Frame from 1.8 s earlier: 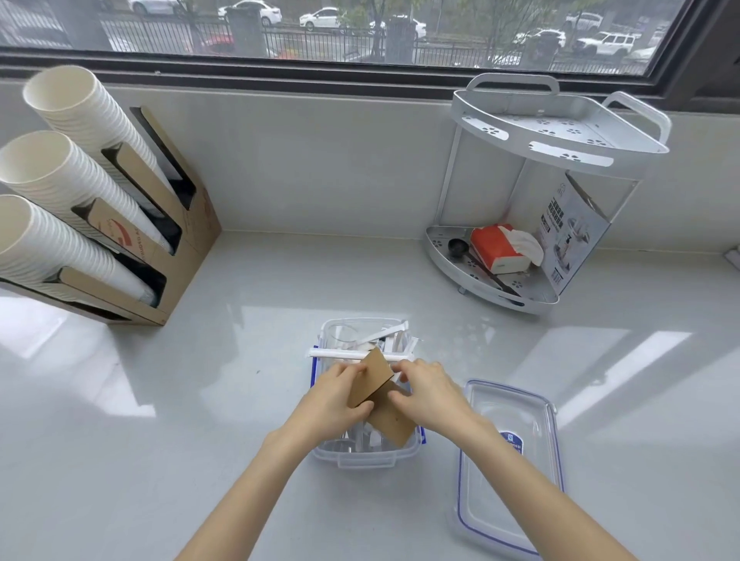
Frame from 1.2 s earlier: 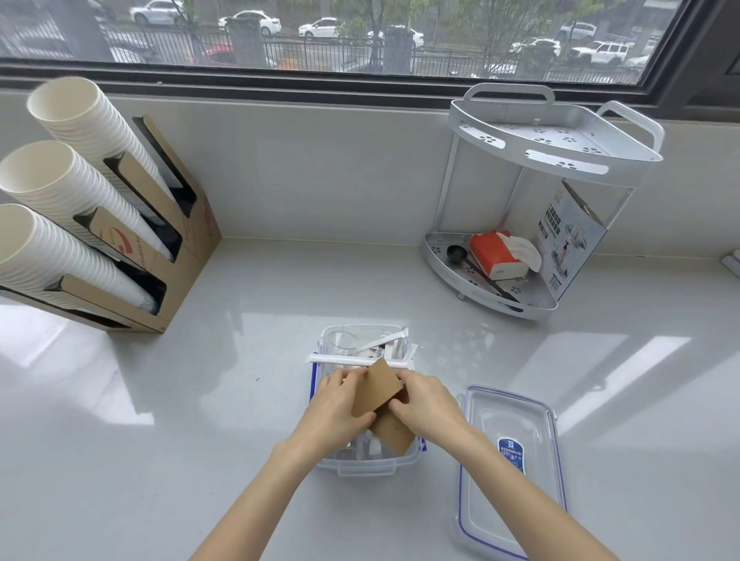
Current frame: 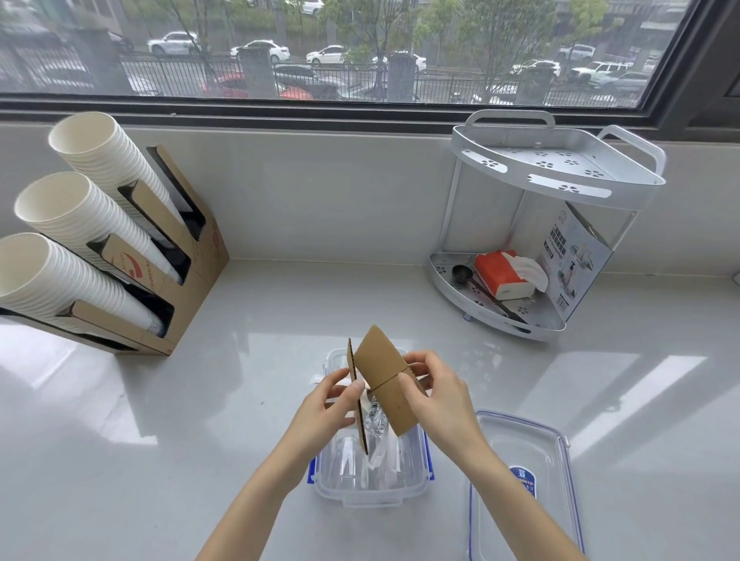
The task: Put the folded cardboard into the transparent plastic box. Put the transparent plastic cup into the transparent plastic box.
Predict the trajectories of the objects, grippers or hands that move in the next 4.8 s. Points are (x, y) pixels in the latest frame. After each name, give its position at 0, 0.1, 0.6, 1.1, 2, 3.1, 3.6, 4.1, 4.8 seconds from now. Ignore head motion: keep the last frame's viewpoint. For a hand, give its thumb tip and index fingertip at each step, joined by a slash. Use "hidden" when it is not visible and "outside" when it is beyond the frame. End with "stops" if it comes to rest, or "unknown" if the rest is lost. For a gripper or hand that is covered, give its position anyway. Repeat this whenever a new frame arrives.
folded brown cardboard sleeve: (357, 397) (358, 397) (340, 397) (339, 400) (347, 410) (326, 441) (325, 443) (327, 449) (327, 449)
folded brown cardboard sleeve: (386, 379) (381, 382) (349, 396) (346, 400) (351, 409) (330, 440) (331, 442) (333, 449) (333, 449)
small transparent plastic cup: (345, 465) (345, 465) (345, 465) (345, 465) (345, 465) (345, 465) (345, 465) (345, 465) (357, 446)
left hand: (359, 376)/(357, 363) (358, 377)/(365, 367) (362, 380)/(383, 395) (340, 372)/(382, 389) (357, 408)/(353, 388) (331, 430)/(329, 409) (329, 395)/(325, 384) (353, 361)/(334, 334) (348, 369)/(344, 366)
right hand: (398, 372)/(393, 362) (386, 377)/(384, 370) (343, 409)/(342, 387) (344, 400)/(340, 385) (355, 380)/(355, 394) (330, 426)/(327, 420) (347, 423)/(345, 407) (339, 477)/(337, 425) (341, 445)/(341, 410)

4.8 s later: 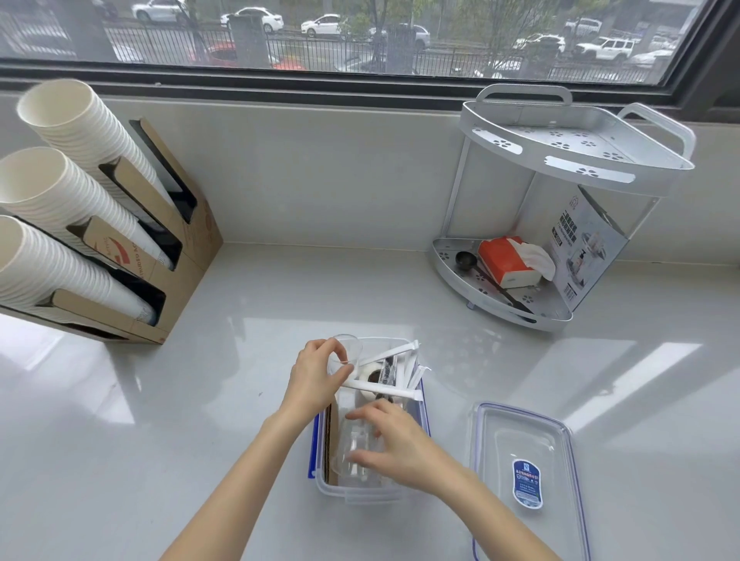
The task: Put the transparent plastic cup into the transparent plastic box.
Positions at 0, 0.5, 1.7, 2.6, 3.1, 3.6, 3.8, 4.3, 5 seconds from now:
small transparent plastic cup: (343, 355) (330, 354) (346, 402) (343, 406) (342, 404) (361, 410) (361, 416) (348, 406) (348, 428)
small transparent plastic cup: (360, 442) (381, 370) (348, 396) (344, 400) (343, 398) (364, 405) (362, 411) (348, 400) (348, 422)
small transparent plastic cup: hidden hidden hidden (394, 430) (401, 407) (368, 398) (364, 406) (349, 395) (348, 417)
left hand: (349, 362)/(347, 360) (343, 365)/(320, 328) (359, 415)/(344, 367) (355, 417)/(339, 371) (354, 418)/(334, 370) (371, 424)/(363, 378) (370, 429)/(366, 390) (358, 413)/(339, 373) (356, 416)/(346, 392)
right hand: (344, 442)/(342, 404) (406, 357)/(375, 373) (384, 397)/(380, 398) (385, 425)/(373, 418) (411, 387)/(402, 392) (381, 370)/(368, 370) (377, 383)/(360, 374) (365, 401)/(350, 393) (360, 410)/(359, 415)

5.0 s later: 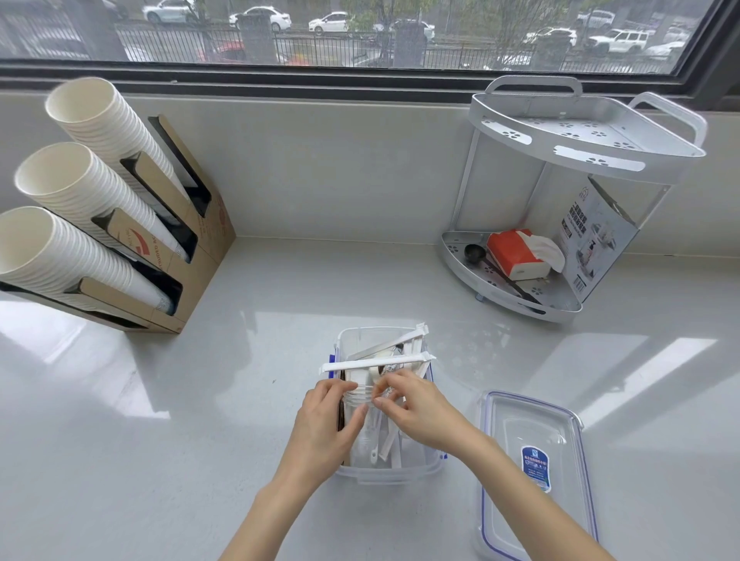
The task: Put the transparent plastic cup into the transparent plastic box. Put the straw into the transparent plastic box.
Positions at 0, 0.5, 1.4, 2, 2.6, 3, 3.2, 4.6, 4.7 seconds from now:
small transparent plastic cup: (360, 411) (362, 437) stops
small transparent plastic cup: (360, 405) (362, 433) stops
small transparent plastic cup: (360, 400) (362, 428) stops
paper-wrapped straw: (377, 362) (377, 362) (375, 385) (380, 381) (379, 371) (382, 354) (374, 349) (362, 323) (362, 322)
bunch of paper-wrapped straws: (395, 416) (395, 416) (415, 399) (416, 384) (423, 376) (427, 375) (424, 372) (367, 317) (367, 315)
left hand: (367, 400)/(358, 377) (360, 404)/(366, 388) (364, 383)/(367, 359) (361, 383)/(371, 361) (363, 371)/(376, 367) (343, 369)/(357, 366) (356, 372)/(375, 371) (362, 359)/(376, 370) (361, 357)/(375, 368)
right hand: (371, 395)/(370, 399) (368, 404)/(368, 399) (408, 362)/(410, 363) (407, 363)/(428, 348) (422, 361)/(422, 353) (423, 346)/(418, 345) (417, 341)/(413, 338) (430, 324)/(425, 330) (430, 320)/(424, 326)

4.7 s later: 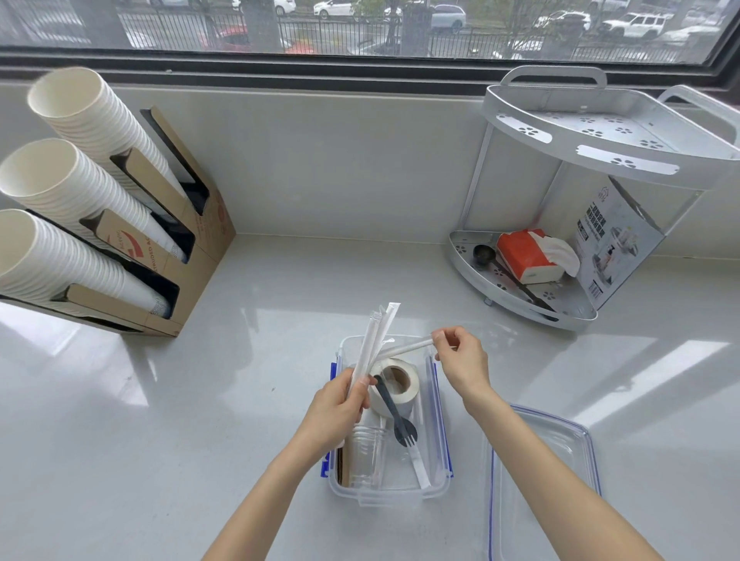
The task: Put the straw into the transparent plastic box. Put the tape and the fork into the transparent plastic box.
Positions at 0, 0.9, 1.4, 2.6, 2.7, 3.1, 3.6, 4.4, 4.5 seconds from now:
paper-wrapped straw: (365, 363) (387, 359) (398, 364) (406, 423) (407, 422) (417, 423) (427, 429) stops
paper-wrapped straw: (401, 349) (400, 364) (400, 365) (407, 420) (408, 419) (417, 420) (427, 427) stops
bunch of paper-wrapped straws: (371, 361) (392, 354) (400, 361) (407, 423) (408, 422) (416, 423) (425, 429) stops
white tape roll: (394, 384) (394, 384) (394, 384) (394, 384) (394, 384) (394, 384) (396, 386) (375, 364) (374, 366)
left hand: (365, 371)/(379, 384) (390, 375)/(393, 402) (407, 392)/(419, 395) (416, 419)/(429, 426) (420, 422)/(428, 420) (369, 379)/(379, 368) (383, 379)/(395, 344) (373, 370)/(381, 357) (370, 372)/(379, 359)
right hand: (437, 330)/(431, 335) (418, 320)/(413, 322) (393, 348)/(400, 324) (395, 413)/(409, 426) (399, 409)/(407, 420) (423, 386)/(428, 397) (427, 389)/(430, 399) (426, 387)/(436, 403) (426, 385)/(436, 402)

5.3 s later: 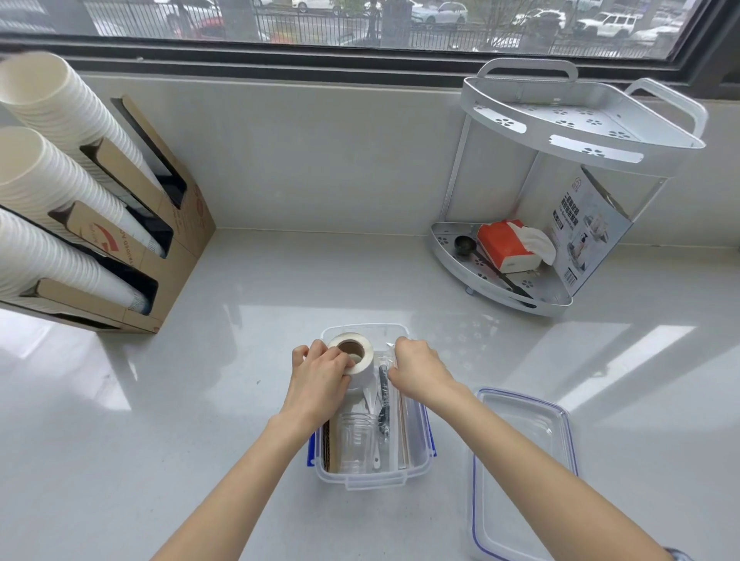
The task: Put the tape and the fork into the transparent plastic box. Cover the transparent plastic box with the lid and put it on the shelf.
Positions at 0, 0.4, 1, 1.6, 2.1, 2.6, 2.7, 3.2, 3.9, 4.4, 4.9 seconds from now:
white plastic spoon: (375, 422) (375, 422) (381, 418) (385, 416) (389, 421) (387, 411) stops
clear lid with blue trim and label: (525, 470) (525, 470) (525, 470) (525, 470) (525, 470) (525, 470) (525, 470) (525, 470) (525, 470) (524, 476) (532, 454)
left hand: (346, 359)/(354, 350) (346, 360)/(353, 351) (344, 360)/(351, 352) (338, 365)/(348, 356) (380, 391)/(372, 383) (370, 398)/(359, 398) (371, 398)/(362, 396) (367, 385)/(365, 386) (483, 403)/(484, 380) (503, 472)/(476, 420) (507, 443)/(483, 401)
right hand: (400, 363)/(400, 361) (392, 371)/(387, 363) (372, 393)/(366, 390) (400, 457)/(401, 435) (393, 387)/(376, 383) (400, 397)/(393, 395) (401, 399)/(398, 400) (411, 382)/(393, 368) (535, 421)/(529, 394) (571, 469)/(581, 472) (585, 447)/(585, 449)

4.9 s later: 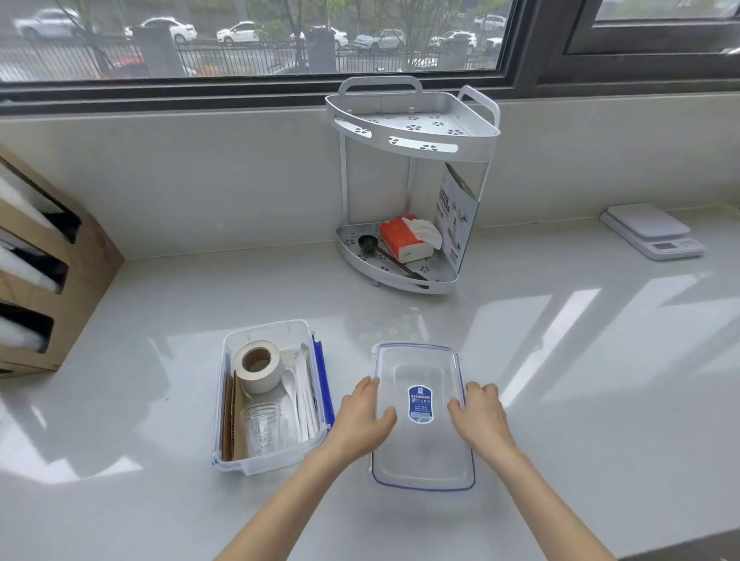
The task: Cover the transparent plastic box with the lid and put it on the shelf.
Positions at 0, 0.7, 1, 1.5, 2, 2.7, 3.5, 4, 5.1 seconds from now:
white tape roll: (258, 364) (258, 364) (258, 364) (258, 364) (258, 364) (258, 364) (258, 364) (258, 364) (260, 343)
clear lid with blue trim and label: (421, 412) (332, 355) (290, 371) (277, 388) (273, 385) (276, 386) (276, 387) (275, 386) (276, 369)
transparent plastic box with blue latches: (272, 397) (272, 397) (272, 397) (272, 397) (272, 397) (272, 397) (272, 397) (270, 397) (272, 379)
left hand: (391, 404)/(375, 373) (281, 353)/(276, 323) (240, 372)/(233, 345) (226, 392)/(220, 365) (225, 388)/(220, 363) (227, 386)/(209, 381) (227, 385)/(210, 390) (223, 386)/(229, 381) (225, 364)/(231, 354)
right hand: (460, 395)/(466, 398) (366, 330)/(373, 328) (325, 345)/(332, 351) (309, 359)/(318, 359) (303, 359)/(315, 346) (304, 361)/(322, 371) (310, 359)/(322, 374) (310, 358)/(322, 372) (303, 351)/(315, 337)

